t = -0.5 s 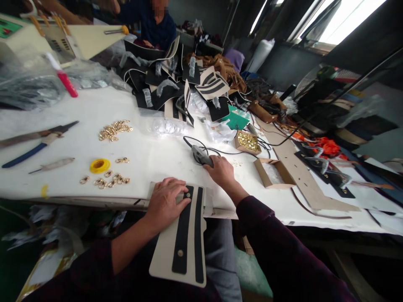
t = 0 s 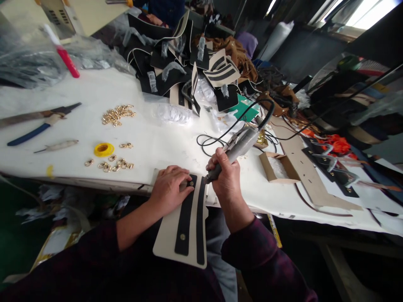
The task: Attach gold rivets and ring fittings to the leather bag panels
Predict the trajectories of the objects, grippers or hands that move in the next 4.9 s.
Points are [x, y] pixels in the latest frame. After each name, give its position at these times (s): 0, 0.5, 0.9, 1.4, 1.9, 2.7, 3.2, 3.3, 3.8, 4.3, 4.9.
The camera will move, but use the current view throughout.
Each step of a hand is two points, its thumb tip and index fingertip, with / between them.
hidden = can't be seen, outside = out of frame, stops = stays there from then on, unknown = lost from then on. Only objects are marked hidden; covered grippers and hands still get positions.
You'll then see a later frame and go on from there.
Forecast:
gray corded electric screwdriver: [234, 151] [222, 158] [220, 158] [218, 160] [213, 160] [221, 163] [225, 162] [226, 162] [214, 163] [220, 150] [226, 160]
left hand: [190, 187]/[191, 182] [190, 187]/[190, 182] [190, 187]/[190, 182] [191, 187]/[190, 181] [191, 186]/[191, 180] [191, 187]/[193, 183] [192, 187]/[194, 182] [192, 187]/[194, 182] [191, 187]/[193, 182] [191, 187]/[194, 178] [192, 186]/[196, 168]
right hand: [217, 149]/[216, 157] [198, 158]/[204, 171] [195, 159]/[200, 171] [194, 162]/[197, 172] [190, 165]/[195, 174] [193, 167]/[199, 175] [200, 165]/[204, 175] [200, 166]/[203, 175] [190, 168]/[196, 176] [203, 153]/[200, 160] [202, 177]/[204, 165]

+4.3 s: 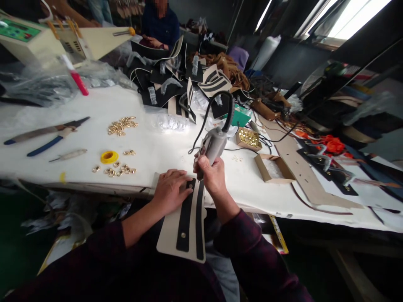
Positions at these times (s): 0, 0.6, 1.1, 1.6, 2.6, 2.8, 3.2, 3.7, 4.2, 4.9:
beige and black leather bag panel with handle: [183, 217] [186, 217] [207, 195] [191, 199] [186, 198] [185, 198] [187, 199] [187, 198] [191, 204] [192, 210]
left hand: [189, 188]/[192, 180] [190, 187]/[193, 170] [173, 223]/[185, 209] [187, 207]/[190, 201] [193, 211]/[191, 212] [194, 214]/[189, 213] [194, 210]/[190, 212] [179, 203]/[179, 191] unknown
right hand: [196, 155]/[195, 162] [199, 178]/[200, 167] [220, 203]/[212, 201] [199, 234]/[204, 214] [195, 215]/[195, 213] [195, 214]/[195, 213] [195, 218]/[194, 214] [202, 220]/[204, 213] [210, 221]/[208, 224] [199, 201]/[200, 196]

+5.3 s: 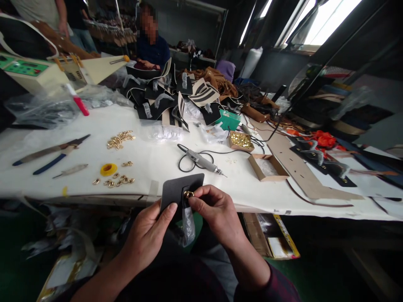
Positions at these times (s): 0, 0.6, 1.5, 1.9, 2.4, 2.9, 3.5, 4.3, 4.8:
beige and black leather bag panel with handle: [183, 208] [180, 209] [180, 216] [180, 222] [183, 223] [182, 222] [181, 211] [176, 200] [168, 238]
left hand: [176, 205]/[182, 198] [178, 203]/[181, 198] [179, 208]/[188, 192] [182, 206]/[187, 209] [181, 204]/[186, 202] [182, 205]/[185, 206] [179, 196]/[181, 190] [153, 190]/[173, 200] [170, 210]/[172, 207]
right hand: [189, 198]/[193, 198] [186, 197]/[187, 192] [192, 201]/[188, 207] [187, 205]/[192, 212] [189, 199]/[187, 194] [185, 203]/[185, 197] [190, 193]/[198, 168] [191, 215]/[182, 210] [188, 254]/[178, 247]

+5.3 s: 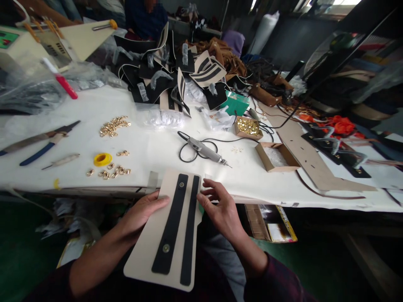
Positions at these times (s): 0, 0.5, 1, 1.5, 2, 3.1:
beige and black leather bag panel with handle: [169, 226] [177, 219] [176, 224] [179, 222] stops
left hand: [172, 199]/[176, 190] [168, 195]/[165, 180] [179, 192]/[181, 184] [182, 189]/[185, 185] stops
right hand: [200, 196]/[203, 182] [189, 185]/[195, 171] [189, 188]/[196, 174] [192, 189]/[197, 172] [196, 184]/[196, 174] [185, 159]/[192, 154]

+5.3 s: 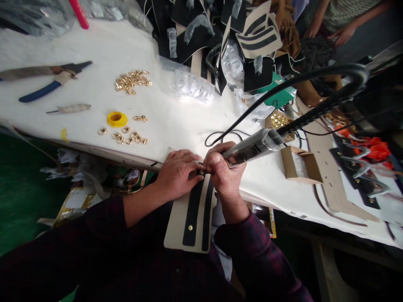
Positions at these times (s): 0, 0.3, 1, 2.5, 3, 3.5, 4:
beige and black leather bag panel with handle: [191, 203] [191, 202] [189, 204] [210, 220] [216, 229] [243, 257] [246, 284]
gray corded electric screwdriver: [247, 150] [246, 151] [244, 153] [265, 147] stops
left hand: [202, 174]/[204, 170] [201, 176]/[203, 171] [201, 175]/[203, 170] [216, 188]/[207, 166] [222, 195]/[212, 177] [231, 240]/[257, 269] [222, 263]/[249, 280]

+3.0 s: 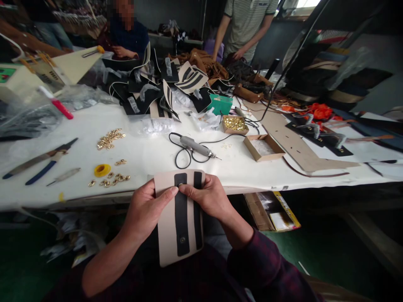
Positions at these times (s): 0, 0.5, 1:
beige and black leather bag panel with handle: [179, 215] [180, 216] [173, 224]
left hand: [177, 189]/[174, 181] [171, 208]/[179, 213] [167, 224]/[181, 225]
right hand: [179, 187]/[184, 189] [188, 215]/[182, 195] [190, 231]/[184, 204]

